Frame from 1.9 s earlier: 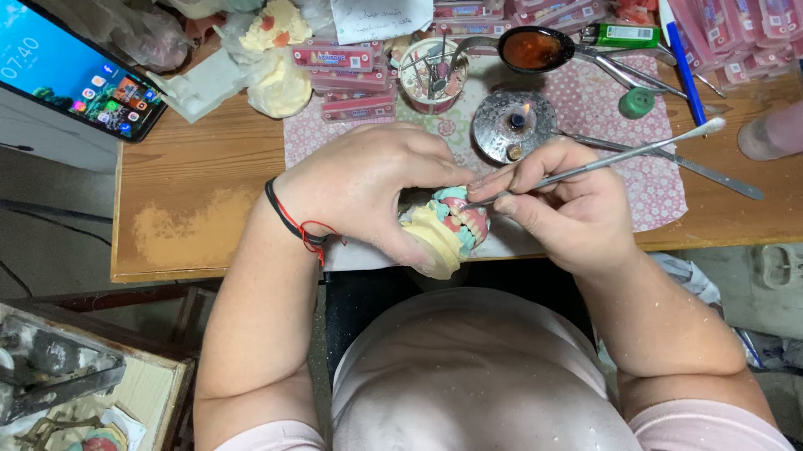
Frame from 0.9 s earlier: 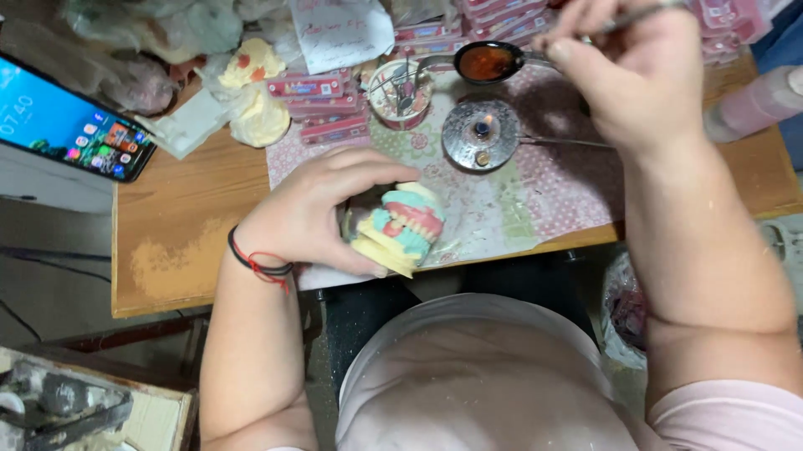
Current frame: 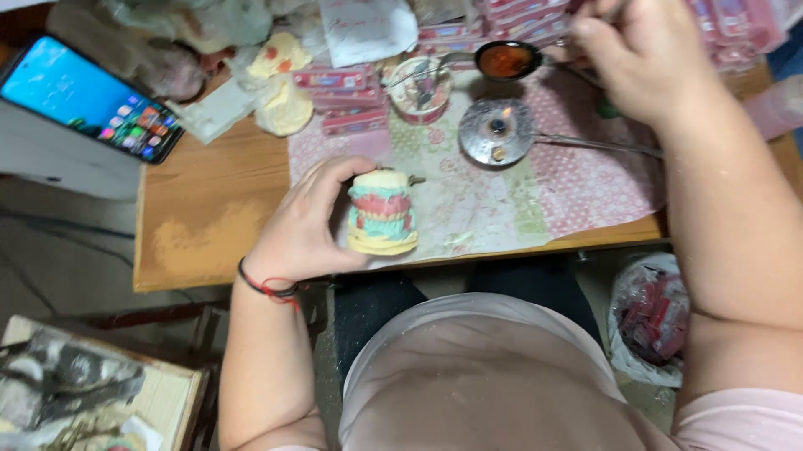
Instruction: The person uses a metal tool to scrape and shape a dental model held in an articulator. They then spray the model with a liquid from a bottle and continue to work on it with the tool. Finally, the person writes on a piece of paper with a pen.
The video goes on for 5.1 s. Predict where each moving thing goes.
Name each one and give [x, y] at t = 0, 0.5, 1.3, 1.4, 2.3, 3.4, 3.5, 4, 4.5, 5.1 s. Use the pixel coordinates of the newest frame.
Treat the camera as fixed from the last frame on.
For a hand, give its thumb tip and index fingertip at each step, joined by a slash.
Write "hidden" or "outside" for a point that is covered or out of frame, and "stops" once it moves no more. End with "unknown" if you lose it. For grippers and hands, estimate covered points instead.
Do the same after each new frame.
metal wax carving tool: [609, 15] [574, 83] [516, 197] [513, 198] [507, 206] [507, 182] [510, 172] [507, 167] [505, 162] [503, 156]
left hand: [378, 255]/[371, 168] [374, 251]/[353, 170] [425, 239]/[361, 179] stops
right hand: [581, 22]/[578, 45] [662, 82]/[646, 107] [452, 203]/[472, 194] [448, 202]/[468, 195] [428, 203]/[448, 200] [427, 193]/[444, 190] [430, 192]/[448, 187] [428, 187]/[447, 181] [432, 184]/[451, 174] [431, 179]/[450, 168]

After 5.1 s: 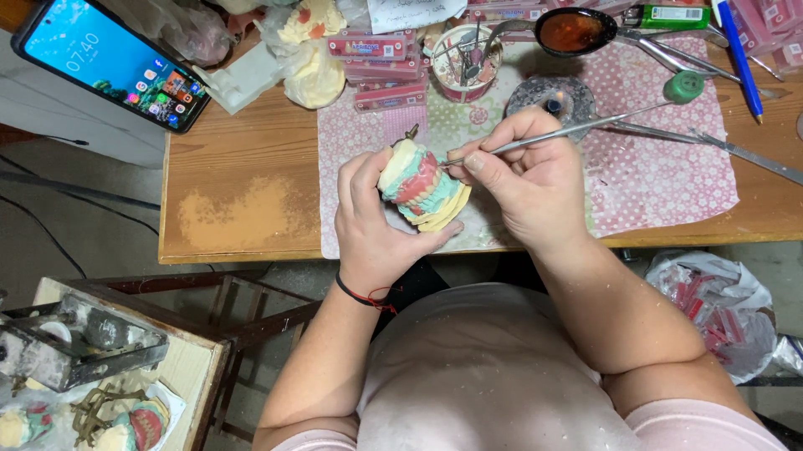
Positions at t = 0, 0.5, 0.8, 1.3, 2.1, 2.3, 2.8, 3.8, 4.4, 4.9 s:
metal wax carving tool: [556, 134] [546, 139] [559, 207] [542, 228] [549, 222] [557, 211] [525, 244] [530, 249] [537, 164] [539, 157]
left hand: [458, 222]/[386, 153] [459, 220]/[387, 154] [459, 218]/[386, 154] [452, 212]/[385, 153] [452, 218]/[385, 152] [451, 218]/[385, 154] [439, 221]/[385, 149] [446, 221]/[386, 152] [433, 223]/[386, 144] [410, 230]/[393, 144]
right hand: [470, 157]/[492, 146] [474, 165]/[498, 154] [461, 197]/[481, 195] [449, 201]/[469, 203] [449, 191]/[468, 202] [453, 189]/[471, 200] [433, 212]/[455, 220] [433, 204]/[447, 218] [455, 189]/[478, 179] [475, 177]/[510, 157]

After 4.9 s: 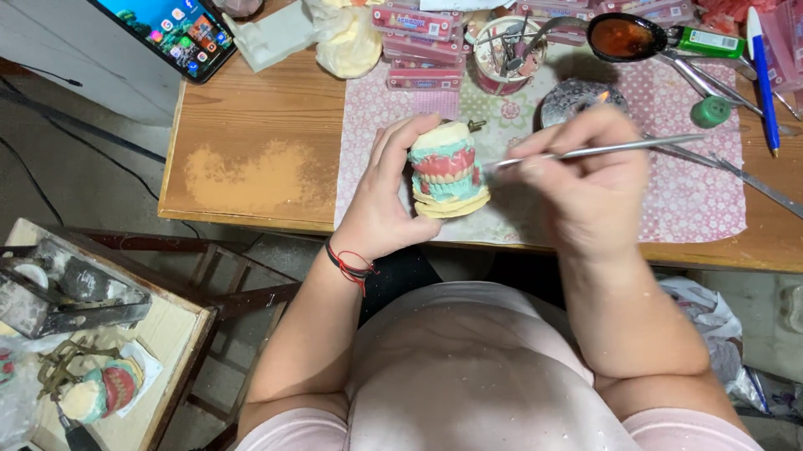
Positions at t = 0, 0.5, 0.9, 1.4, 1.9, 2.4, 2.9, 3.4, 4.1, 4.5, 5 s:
dental model in articulator: [448, 169] [448, 168] [448, 170] [451, 168] [461, 220] [465, 232] [464, 235] [458, 206] [469, 210] [473, 201] [528, 192]
metal wax carving tool: [592, 152] [687, 40] outside outside [697, 148] [663, 177] [666, 192] outside outside [736, 110] [729, 129]
left hand: [434, 213]/[434, 122] [434, 213]/[439, 118] [435, 214]/[436, 121] [470, 206]/[437, 117] [464, 274]/[465, 154] [471, 283]/[479, 167] [471, 284]/[480, 170] [465, 260]/[452, 149] [474, 263]/[458, 151] [477, 255]/[460, 140] [525, 252]/[533, 130]
right hand: [522, 164]/[560, 149] [683, 8]/outside [679, 5]/[689, 1] outside [550, 190]/[589, 166] [540, 206]/[578, 186] [540, 215]/[580, 199] [701, 31]/[761, 15] [712, 3]/[727, 13] [705, 125]/[735, 111] outside

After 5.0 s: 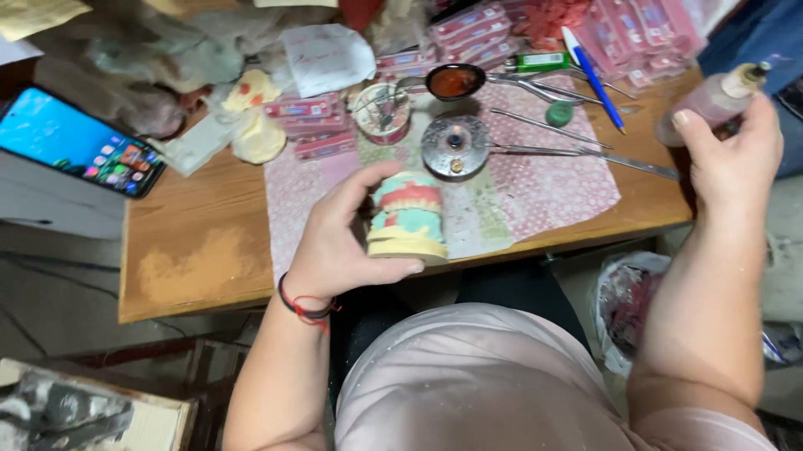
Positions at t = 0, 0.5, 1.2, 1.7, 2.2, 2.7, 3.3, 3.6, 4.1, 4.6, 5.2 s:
dental model in articulator: [408, 217] [415, 224] [411, 228] [402, 232] [391, 232] [401, 221] [422, 217] [421, 218] [386, 203] [357, 177] [381, 137]
plastic torch bottle with pink liquid: [710, 105] [504, 213] [490, 210] [492, 223] [568, 188] [699, 110] [699, 104] [699, 104] [699, 104] [699, 104] [502, 194]
left hand: [419, 267]/[398, 167] [423, 266]/[412, 172] [418, 270]/[407, 175] [398, 276]/[405, 178] [384, 277]/[391, 177] [419, 271]/[375, 175] [444, 251]/[389, 193] [376, 229]/[382, 169] [380, 182]/[350, 151] [362, 159]/[329, 135] [385, 127]/[343, 112]
right hand: [680, 115]/[715, 95] [488, 259]/[508, 187] [471, 250]/[495, 189] [458, 254]/[489, 193] [523, 220]/[569, 171] [678, 126]/[709, 94] [438, 260]/[428, 201] [434, 250]/[426, 198] [458, 275]/[425, 214] [692, 146]/[713, 155] [485, 228]/[517, 165]

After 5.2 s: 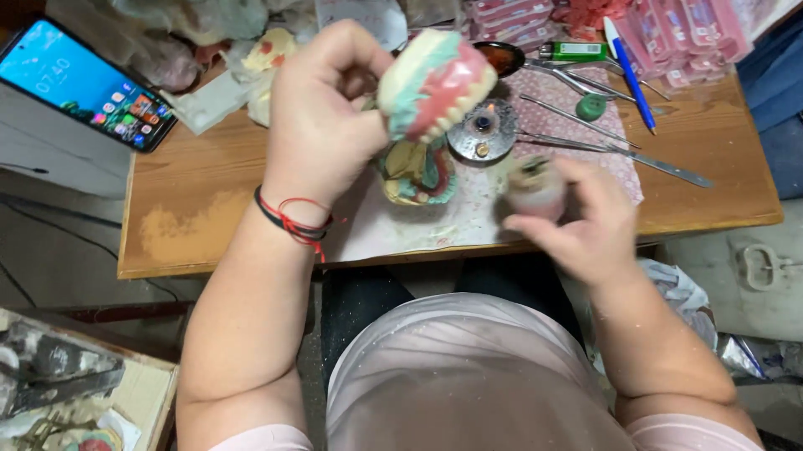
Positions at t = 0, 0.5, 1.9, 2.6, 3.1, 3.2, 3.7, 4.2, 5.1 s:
dental model in articulator: [424, 119] [424, 122] [392, 134] [378, 172] [358, 152] [363, 154] [371, 223] [372, 232] [373, 220]
plastic torch bottle with pink liquid: [537, 192] [491, 202] [502, 191] [492, 201] [508, 194] [522, 189] [445, 175] [424, 165] [438, 192]
left hand: [428, 108]/[388, 88] [425, 116]/[388, 99] [399, 121]/[352, 104] [341, 164]/[323, 152] [333, 143]/[338, 121] [348, 137]/[318, 109] [370, 204]/[379, 208] [374, 209]/[386, 211] [372, 203]/[381, 199]
right hand: [510, 225]/[552, 163] [471, 228]/[500, 181] [475, 216]/[511, 175] [460, 230]/[498, 181] [482, 222]/[524, 169] [492, 217]/[533, 170] [416, 207]/[457, 145] [404, 192]/[440, 144] [422, 219]/[454, 176]

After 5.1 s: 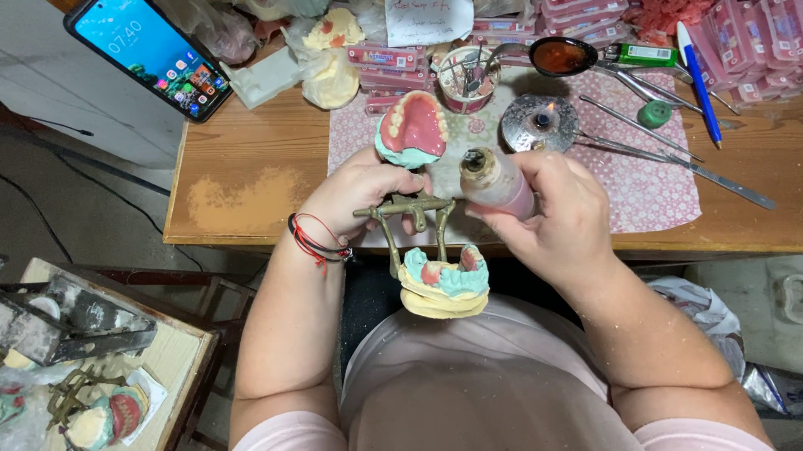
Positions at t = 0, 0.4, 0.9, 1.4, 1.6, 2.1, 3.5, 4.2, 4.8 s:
dental model in articulator: [420, 207] [420, 210] [378, 141] [375, 119] [374, 114] [370, 113] [360, 108] [337, 109] [362, 109]
plastic torch bottle with pink liquid: [497, 183] [505, 176] [558, 161] [388, 194] [385, 196] [392, 197] [386, 223] [412, 217] [380, 181]
left hand: [422, 189]/[431, 186] [417, 189]/[428, 189] [367, 125]/[373, 103] [366, 134]/[346, 96] [366, 130]/[350, 98] [364, 129]/[344, 94] [356, 118]/[342, 90] [339, 119]/[333, 84] [353, 128]/[332, 82]
right hand: [472, 210]/[510, 168] [480, 200]/[521, 159] [520, 196]/[575, 147] [370, 242]/[398, 170] [366, 239]/[394, 179] [375, 239]/[402, 182] [366, 266]/[386, 202] [390, 256]/[421, 186] [367, 238]/[391, 163]

